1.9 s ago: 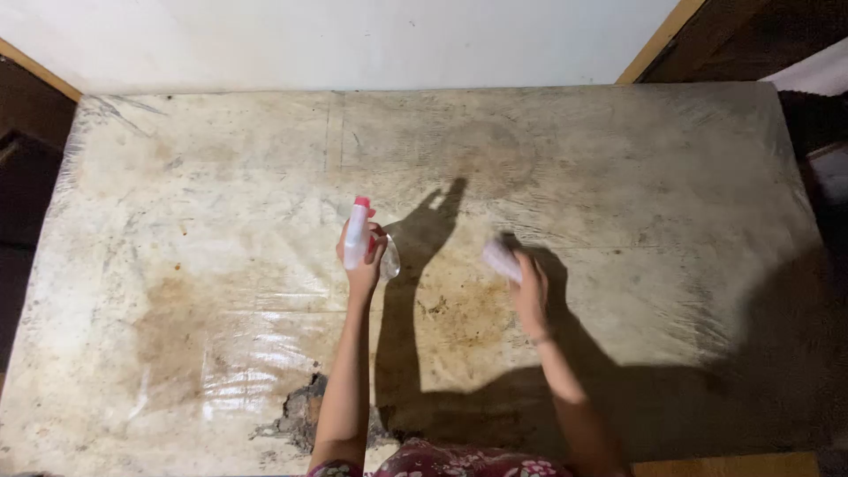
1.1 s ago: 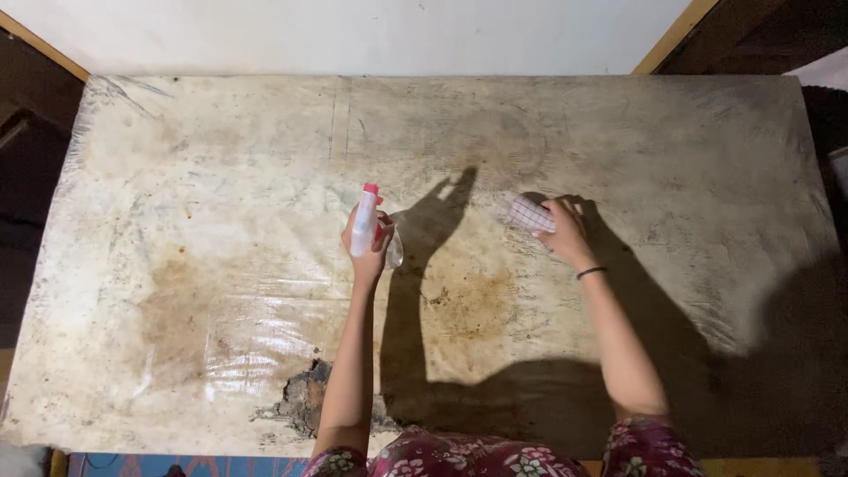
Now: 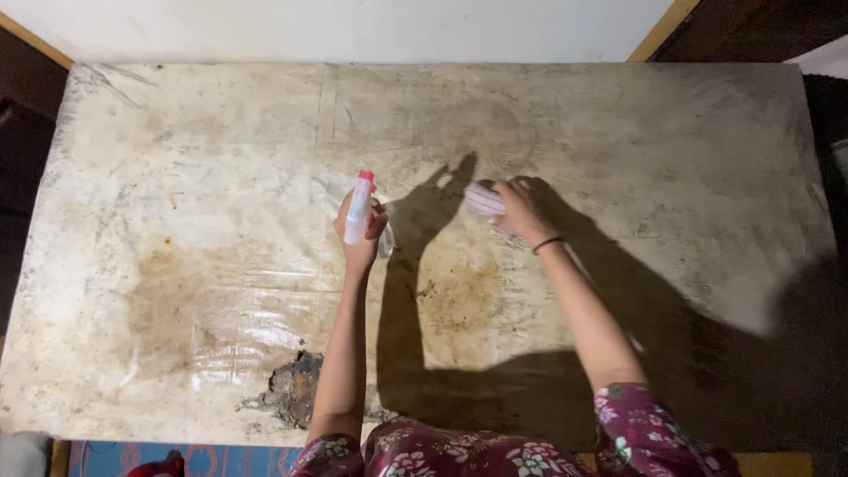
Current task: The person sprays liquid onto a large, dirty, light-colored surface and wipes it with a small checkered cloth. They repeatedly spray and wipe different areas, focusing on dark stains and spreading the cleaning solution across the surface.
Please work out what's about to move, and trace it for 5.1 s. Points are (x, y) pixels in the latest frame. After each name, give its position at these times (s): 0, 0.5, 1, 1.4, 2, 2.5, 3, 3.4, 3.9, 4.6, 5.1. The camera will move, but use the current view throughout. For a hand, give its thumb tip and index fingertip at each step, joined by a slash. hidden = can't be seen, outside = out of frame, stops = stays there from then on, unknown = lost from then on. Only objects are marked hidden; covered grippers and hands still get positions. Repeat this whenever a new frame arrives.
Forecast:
clear spray bottle with pink nozzle: (368, 223) (334, 235) (283, 262) (280, 269) (299, 269) (406, 295) (433, 279) (380, 294) (296, 263) (289, 264) (297, 260)
small checkered cloth: (486, 201) (475, 220) (507, 246) (457, 281) (435, 281) (588, 284) (592, 286) (567, 289) (512, 303) (541, 299) (447, 305)
left hand: (384, 214)/(371, 189) (347, 232)/(331, 220) (302, 241)/(298, 237) (299, 249)/(298, 253) (316, 263)/(305, 236) (420, 304)/(410, 298) (451, 289)/(440, 278) (421, 283)/(422, 278) (306, 247)/(295, 229) (303, 248)/(284, 232) (308, 247)/(290, 226)
right hand: (492, 222)/(493, 192) (478, 236)/(465, 202) (496, 259)/(504, 240) (452, 293)/(457, 268) (417, 295)/(435, 281) (569, 286)/(598, 291) (573, 283)/(604, 286) (549, 297)/(572, 277) (494, 315)/(516, 301) (528, 306)/(547, 300) (439, 314)/(456, 306)

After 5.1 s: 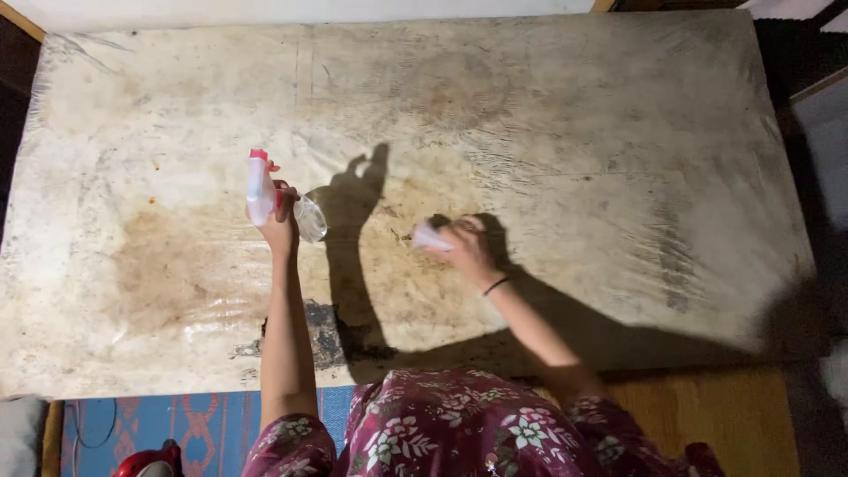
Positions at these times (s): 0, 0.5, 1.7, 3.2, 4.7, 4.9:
clear spray bottle with pink nozzle: (282, 201) (288, 204) (302, 198) (292, 201) (296, 202) (304, 200)
small checkered cloth: (432, 238) (429, 230) (574, 188) (509, 203) (552, 184) (449, 186)
left hand: (293, 189)/(273, 167) (306, 187)/(288, 167) (321, 188)/(302, 166) (309, 190)/(290, 169) (306, 179)/(305, 176) (314, 187)/(301, 169)
right hand: (425, 249)/(440, 239) (413, 235)/(429, 227) (560, 187)/(583, 197) (495, 210)/(514, 209) (536, 186)/(558, 191) (431, 193)/(450, 186)

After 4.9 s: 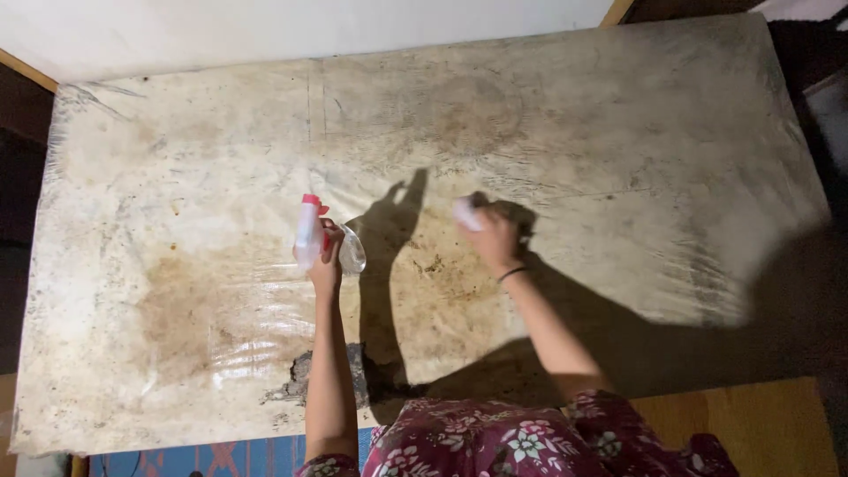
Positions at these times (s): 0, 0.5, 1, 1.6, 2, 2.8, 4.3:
clear spray bottle with pink nozzle: (326, 241) (330, 245) (328, 243) (331, 241) (331, 244) (329, 244) (341, 250)
small checkered cloth: (469, 215) (591, 197) (475, 207) (436, 199) (534, 189) (449, 188) (441, 273)
left hand: (336, 227)/(322, 211) (343, 231)/(329, 214) (344, 230)/(329, 211) (351, 227)/(337, 208) (354, 231)/(341, 211) (351, 231)/(338, 209) (365, 240)/(347, 214)
right hand: (452, 223)/(470, 215) (576, 200)/(599, 206) (460, 219)/(479, 212) (428, 209)/(450, 203) (519, 192)/(546, 193) (446, 200)/(461, 196) (439, 283)/(436, 260)

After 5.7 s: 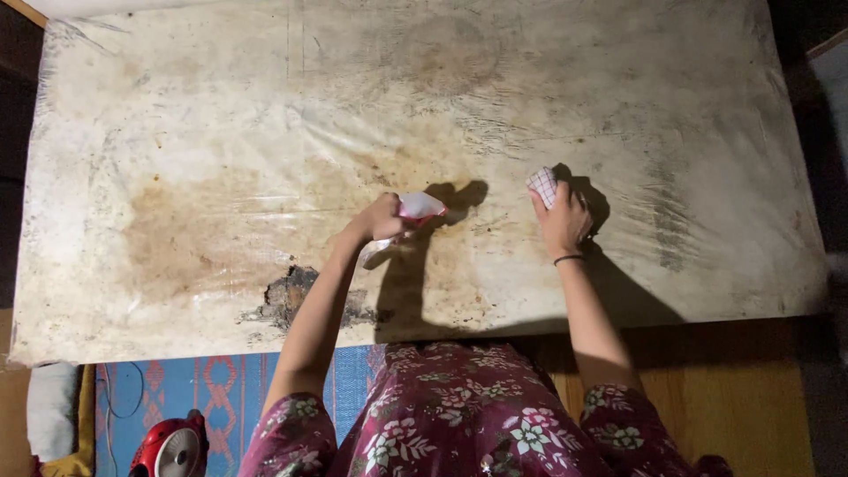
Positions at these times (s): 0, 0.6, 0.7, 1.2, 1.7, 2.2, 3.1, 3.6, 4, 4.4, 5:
clear spray bottle with pink nozzle: (401, 223) (386, 222) (357, 214) (305, 214) (308, 214) (304, 218) (305, 215) (302, 217) (307, 214) (305, 215) (308, 206)
small checkered cloth: (545, 188) (541, 191) (537, 196) (450, 213) (465, 209) (557, 208) (459, 245) (548, 238) (421, 249) (574, 239) (455, 193)
left hand: (411, 234)/(402, 236) (400, 225)/(400, 210) (386, 214)/(380, 204) (316, 204)/(301, 184) (320, 200)/(302, 185) (317, 203)/(298, 190) (319, 200)/(297, 185) (321, 202)/(301, 186) (317, 201)/(298, 186) (319, 203)/(300, 188) (317, 189)/(297, 177)
right hand: (531, 193)/(558, 187) (528, 201)/(552, 181) (529, 205)/(546, 183) (455, 229)/(450, 205) (474, 220)/(468, 199) (550, 219)/(566, 197) (438, 254)/(450, 233) (529, 246)/(556, 237) (408, 259)/(427, 246) (570, 227)/(588, 233) (440, 193)/(448, 195)

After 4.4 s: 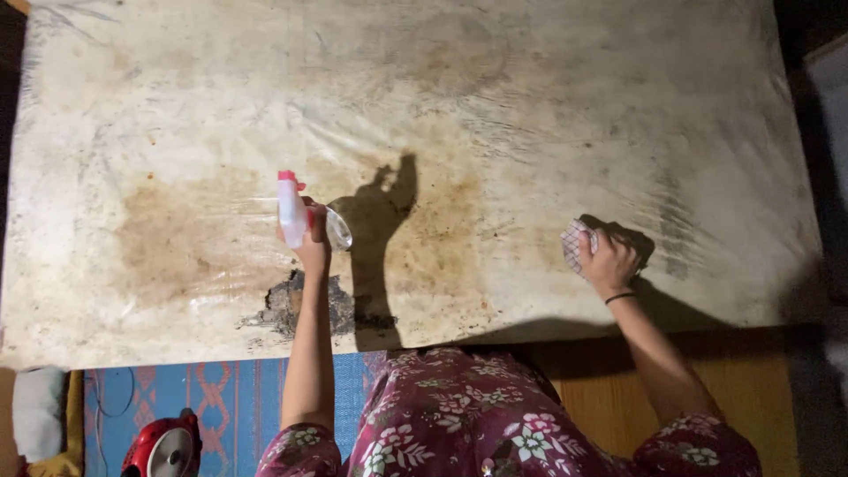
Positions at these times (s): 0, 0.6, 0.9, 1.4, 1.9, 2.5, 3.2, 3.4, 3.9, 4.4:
clear spray bottle with pink nozzle: (309, 219) (312, 210) (316, 192) (327, 167) (330, 161) (330, 155) (382, 127) (388, 123) (391, 119) (332, 104)
small checkered cloth: (579, 245) (463, 199) (628, 175) (403, 163) (645, 128) (403, 90) (622, 77) (621, 74) (623, 71) (468, 72)
left hand: (323, 206)/(303, 191) (321, 192)/(301, 179) (326, 174)/(306, 163) (340, 153)/(320, 138) (344, 145)/(323, 130) (346, 142)/(325, 123) (406, 128)/(407, 102) (409, 124)/(407, 108) (415, 119)/(408, 105) (342, 87)/(326, 71)
right hand: (576, 232)/(593, 239) (448, 198)/(455, 200) (614, 179)/(634, 154) (403, 186)/(403, 173) (626, 137)/(650, 114) (398, 112)/(393, 96) (611, 88)/(617, 65) (610, 83)/(616, 61) (612, 81)/(618, 58) (461, 92)/(459, 68)

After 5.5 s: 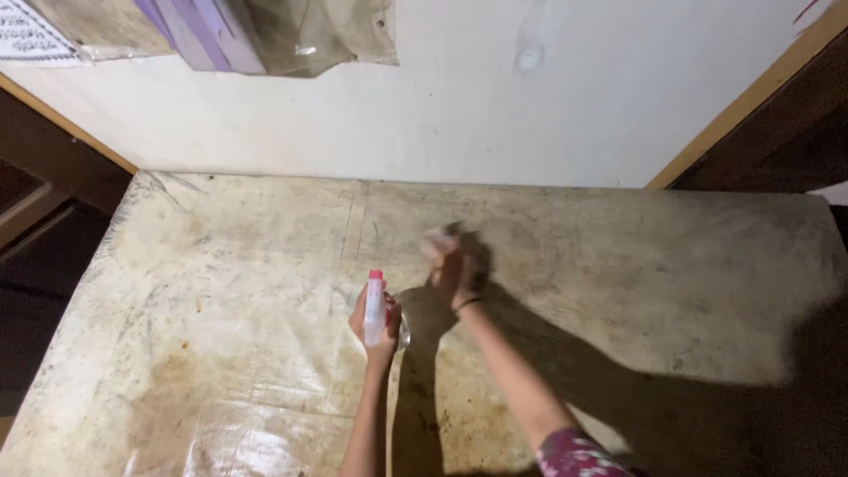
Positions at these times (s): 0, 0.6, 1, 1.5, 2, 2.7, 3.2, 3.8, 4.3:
clear spray bottle with pink nozzle: (383, 317) (386, 319) (389, 314) (389, 315) (396, 360) (297, 441) (245, 428) stops
small checkered cloth: (441, 244) (687, 241) (469, 207) (660, 250) (469, 329) (479, 402) outside outside outside
left hand: (400, 305)/(382, 284) (401, 304)/(380, 285) (407, 301)/(385, 282) (404, 302)/(384, 283) (412, 345)/(395, 324) (320, 425)/(309, 397) (274, 408)/(253, 397) outside outside
right hand: (425, 257)/(421, 255) (674, 252)/(683, 243) (463, 212)/(454, 202) (650, 256)/(652, 241) (463, 355)/(466, 343) (466, 402)/(473, 392) outside outside outside/(451, 475)

